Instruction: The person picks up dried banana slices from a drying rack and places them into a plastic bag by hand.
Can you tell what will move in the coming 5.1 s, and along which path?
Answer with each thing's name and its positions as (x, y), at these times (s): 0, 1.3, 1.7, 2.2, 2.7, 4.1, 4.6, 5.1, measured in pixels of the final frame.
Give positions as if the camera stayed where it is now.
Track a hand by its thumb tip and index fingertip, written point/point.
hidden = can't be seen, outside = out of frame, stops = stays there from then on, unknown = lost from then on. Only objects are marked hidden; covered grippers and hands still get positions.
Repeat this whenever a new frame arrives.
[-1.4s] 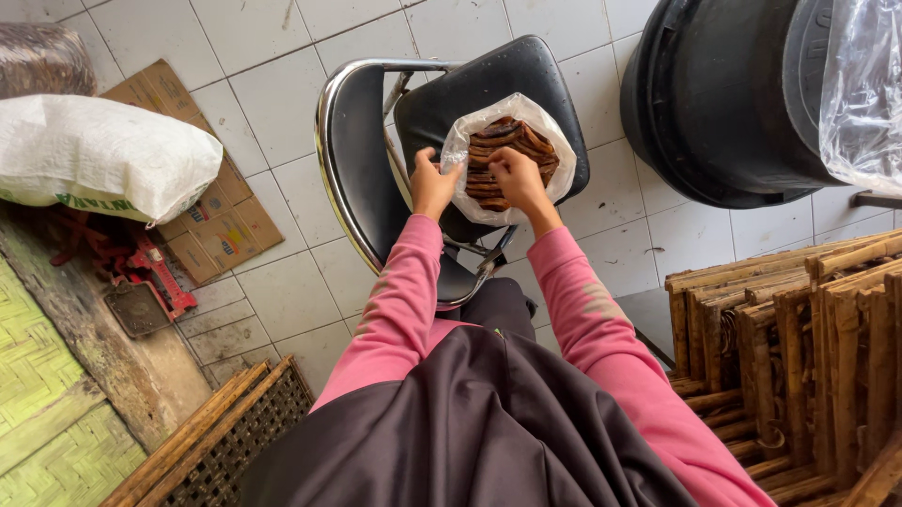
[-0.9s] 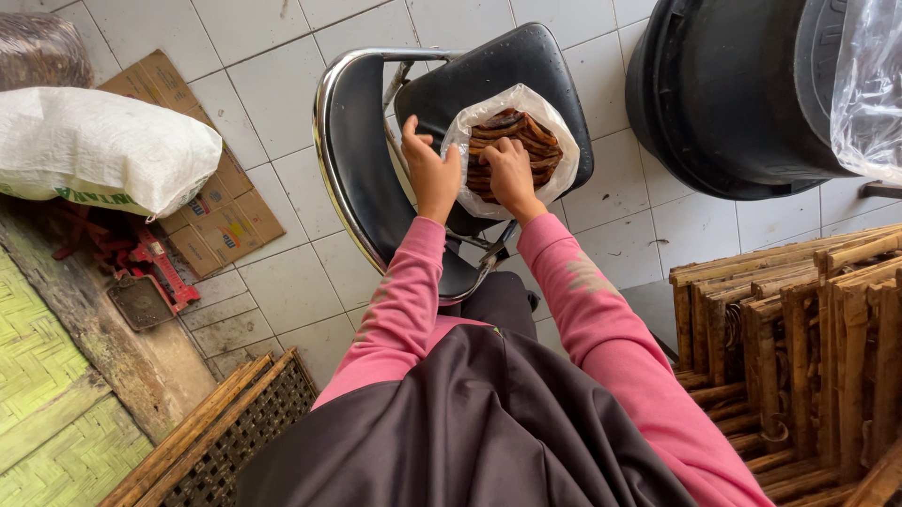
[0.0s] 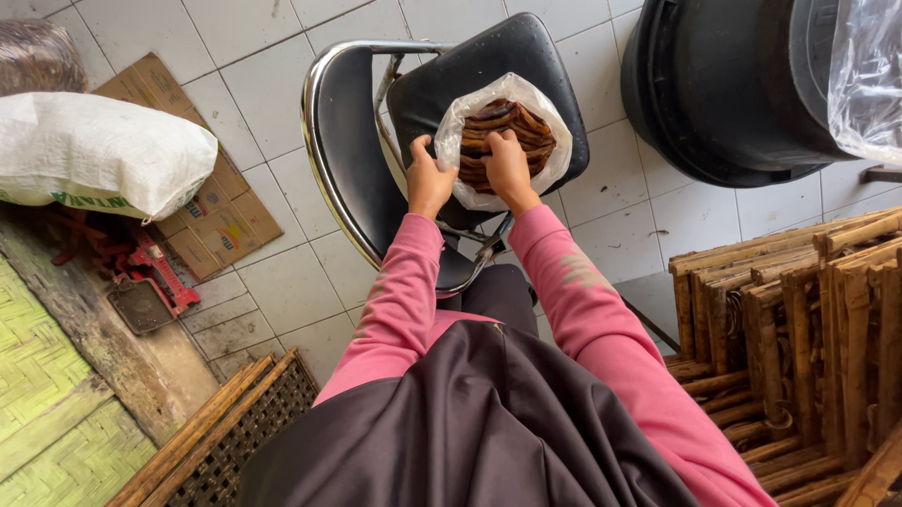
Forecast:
left hand: (454, 170)/(424, 141) outside outside outside outside outside outside outside
right hand: (482, 161)/(486, 150) outside outside outside outside outside outside outside

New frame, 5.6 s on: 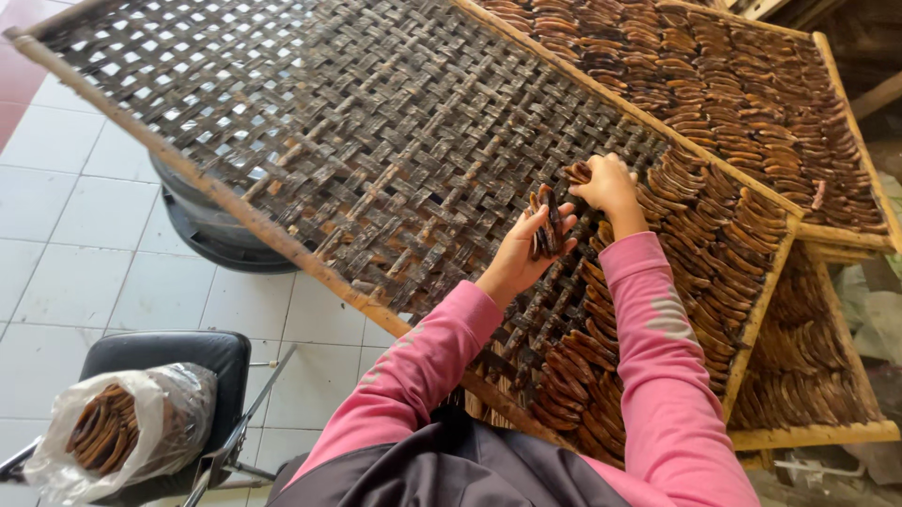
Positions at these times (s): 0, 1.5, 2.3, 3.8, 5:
bunch of dried banana slices: (545, 221) (193, 404) outside (134, 484) (140, 485)
left hand: (541, 207)/(548, 199) (209, 395)/(203, 384) (136, 500)/(137, 497) (136, 472)/(129, 475) (149, 469)/(144, 472)
right hand: (570, 191)/(589, 170) (229, 393)/(215, 379) (198, 428)/(195, 426) (192, 426)/(188, 425) (204, 433)/(200, 434)

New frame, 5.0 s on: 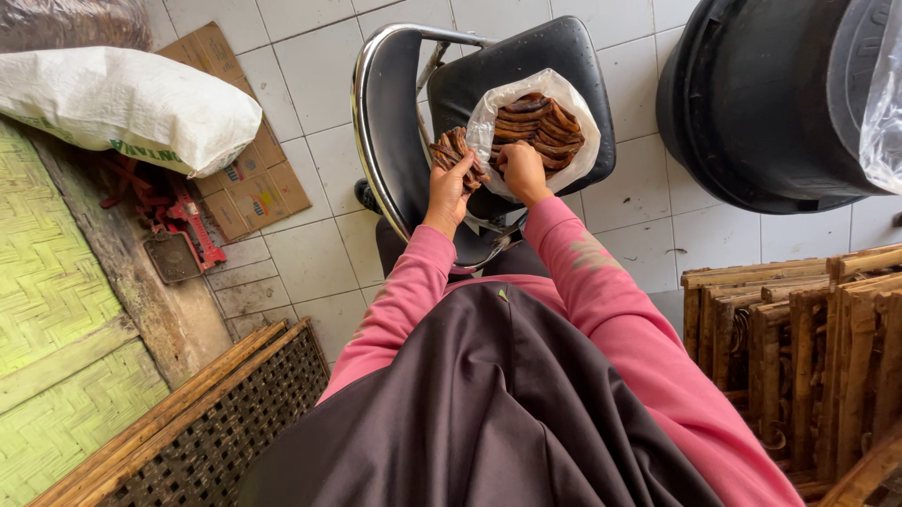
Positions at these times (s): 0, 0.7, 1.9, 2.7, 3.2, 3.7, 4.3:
bunch of dried banana slices: (455, 156) (469, 155) (474, 155) (452, 166) (473, 158) (443, 149) (452, 165)
left hand: (470, 153)/(463, 144) (489, 165)/(472, 148) (474, 158)/(475, 142) (475, 170)/(457, 164) (488, 167)/(478, 154) (461, 149)/(447, 139) (478, 166)/(449, 164)
right hand: (501, 166)/(499, 162) (501, 149)/(498, 143) (493, 156)/(493, 150) (501, 179)/(508, 168) (494, 148)/(492, 145) (522, 138)/(519, 139) (515, 158)/(522, 141)

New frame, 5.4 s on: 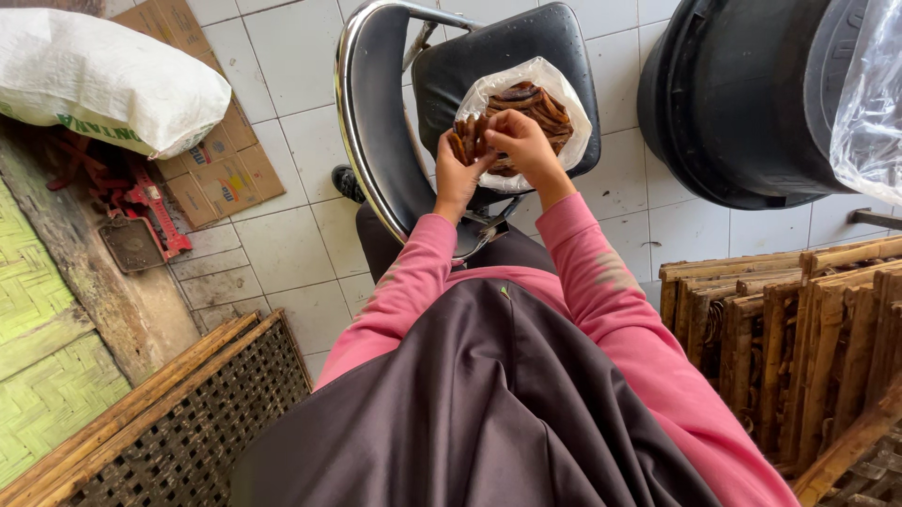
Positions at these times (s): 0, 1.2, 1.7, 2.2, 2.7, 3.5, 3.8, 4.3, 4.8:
bunch of dried banana slices: (468, 139) (455, 171) (453, 174) (480, 139) (464, 81) (460, 114) (468, 131) (439, 112) (449, 112)
left hand: (492, 150)/(465, 128) (488, 180)/(448, 167) (484, 173)/(448, 167) (486, 146)/(475, 129) (480, 96)/(460, 66) (476, 131)/(456, 101) (486, 146)/(458, 110) (460, 119)/(428, 96) (461, 121)/(449, 101)
right hand: (488, 129)/(488, 122) (494, 170)/(490, 160) (489, 172)/(493, 166) (500, 135)/(498, 129) (508, 120)/(498, 107) (490, 125)/(491, 113) (492, 139)/(488, 132) (497, 130)/(493, 120) (506, 113)/(506, 106)

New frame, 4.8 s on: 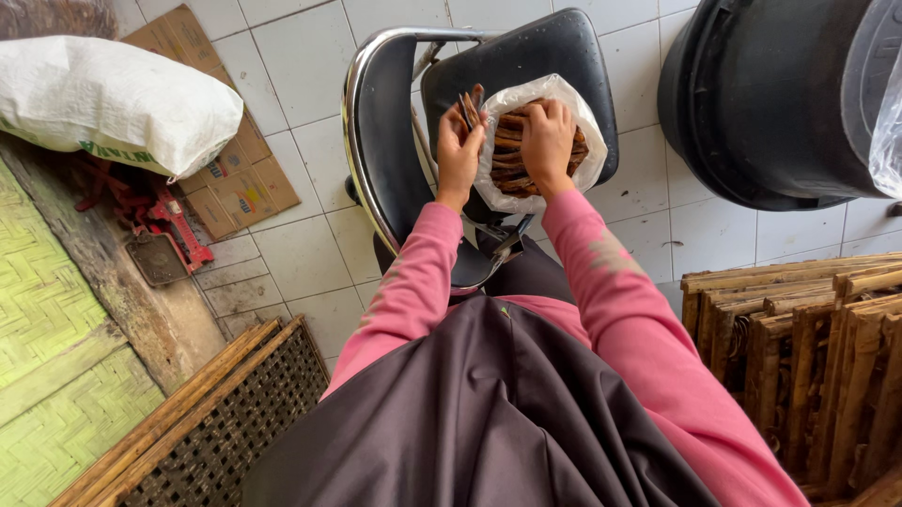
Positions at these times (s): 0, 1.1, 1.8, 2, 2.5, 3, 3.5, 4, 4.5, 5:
bunch of dried banana slices: (468, 113) (449, 128) (459, 121) (461, 119) (479, 131) (456, 142) (451, 133) (494, 145) (458, 142) (495, 134)
left hand: (480, 122)/(469, 101) (457, 119)/(456, 117) (481, 126)/(463, 111) (475, 127)/(470, 107) (497, 139)/(489, 120) (482, 146)/(460, 137) (470, 131)/(457, 112) (506, 150)/(503, 128) (480, 143)/(460, 130) (500, 141)/(482, 101)
right hand: (526, 118)/(526, 111) (567, 117)/(559, 116) (513, 128)/(523, 113) (519, 115)/(529, 107) (522, 122)/(514, 114) (528, 130)/(528, 120) (523, 126)/(531, 121) (518, 136)/(519, 126) (503, 144)/(501, 139) (513, 131)/(507, 122)

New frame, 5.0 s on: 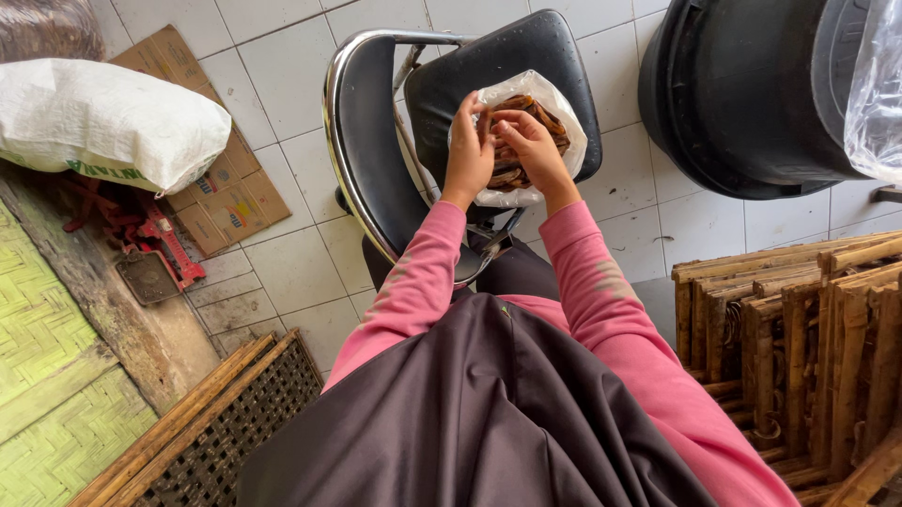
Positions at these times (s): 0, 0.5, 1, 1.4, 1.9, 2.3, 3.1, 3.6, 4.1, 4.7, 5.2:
bunch of dried banana slices: (485, 127) (525, 116) hidden hidden hidden hidden hidden hidden hidden hidden hidden
left hand: (490, 134)/(472, 95) (489, 127)/(462, 107) (508, 142)/(512, 123) (507, 150)/(518, 130) (504, 140)/(506, 139) (521, 158)/(522, 137) (515, 194)/(514, 177) (605, 282)/(605, 250) outside outside outside
right hand: (503, 124)/(497, 115) (523, 140)/(520, 128) (533, 124)/(535, 124) (536, 126)/(531, 118) (535, 145)/(528, 135) (531, 142)/(526, 122) (547, 213)/(546, 196) (651, 429)/(661, 419) outside outside outside

